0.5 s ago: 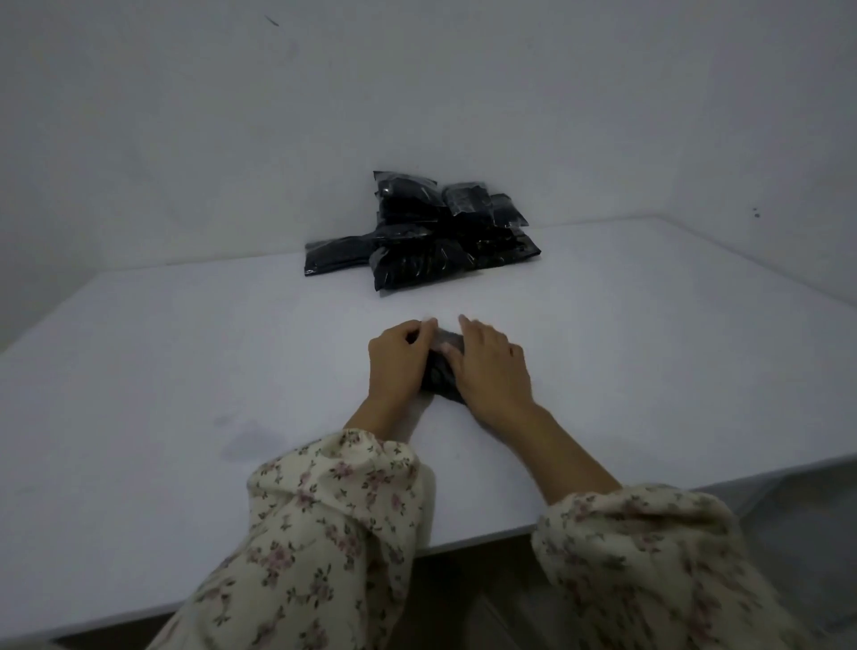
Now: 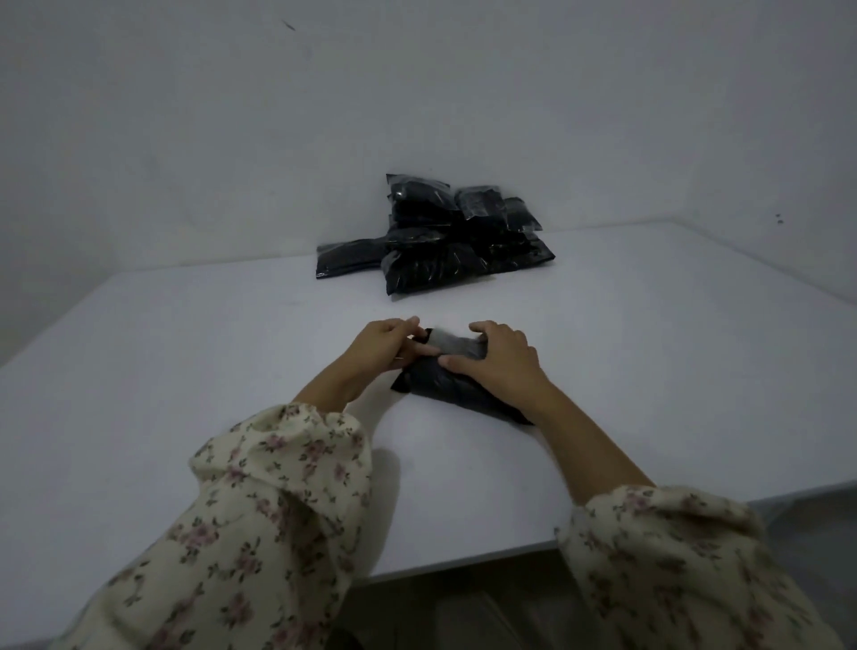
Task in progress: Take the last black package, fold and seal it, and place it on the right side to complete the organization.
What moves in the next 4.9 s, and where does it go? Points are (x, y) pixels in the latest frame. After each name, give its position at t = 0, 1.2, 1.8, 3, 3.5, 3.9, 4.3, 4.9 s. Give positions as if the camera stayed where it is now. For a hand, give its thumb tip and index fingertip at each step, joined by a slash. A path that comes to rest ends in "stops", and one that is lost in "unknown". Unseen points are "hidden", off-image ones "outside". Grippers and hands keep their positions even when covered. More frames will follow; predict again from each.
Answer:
black plastic-wrapped package: (469, 377) (481, 382) (477, 382) (469, 392) (475, 389) (466, 359) (464, 364) (452, 374)
left hand: (417, 315)/(430, 336) (420, 351)/(439, 344) (426, 331)/(433, 352) (438, 345)/(415, 361) (414, 350)/(416, 331) (400, 327)/(414, 328) (416, 346)/(415, 333) (428, 360)/(414, 332)
right hand: (441, 354)/(468, 325) (446, 325)/(444, 325) (442, 338)/(436, 336) (440, 341)/(465, 335) (446, 353)/(487, 378) (449, 339)/(452, 321) (412, 333)/(421, 327) (410, 336)/(419, 299)

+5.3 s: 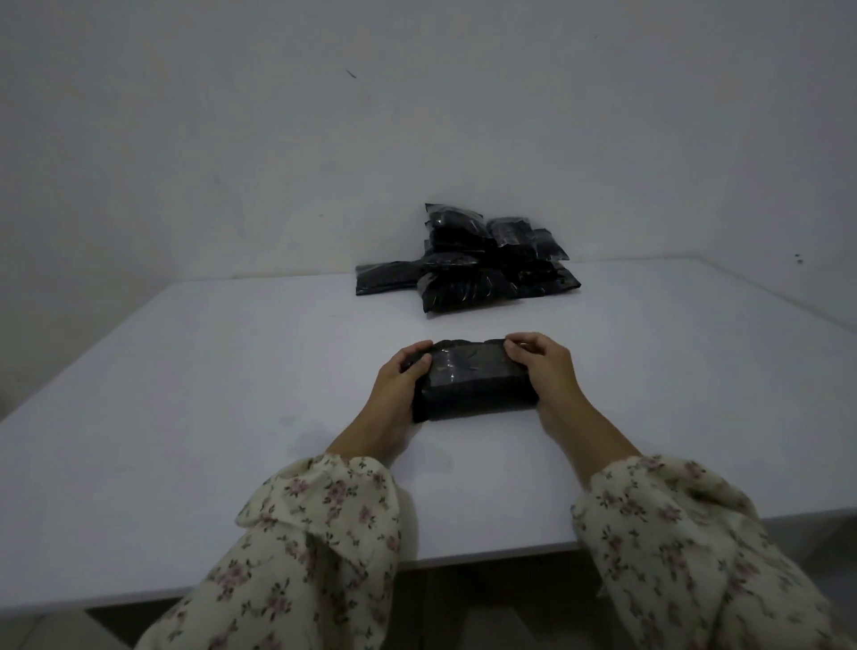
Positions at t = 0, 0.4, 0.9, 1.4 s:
black plastic-wrapped package: (475, 378) (409, 335) (354, 281) (379, 258)
left hand: (431, 359)/(437, 343) (365, 323)/(371, 309) (315, 293)/(319, 290) (322, 274)/(322, 261)
right hand: (504, 345)/(502, 339) (407, 344)/(429, 305) (364, 289)/(358, 288) (371, 264)/(388, 270)

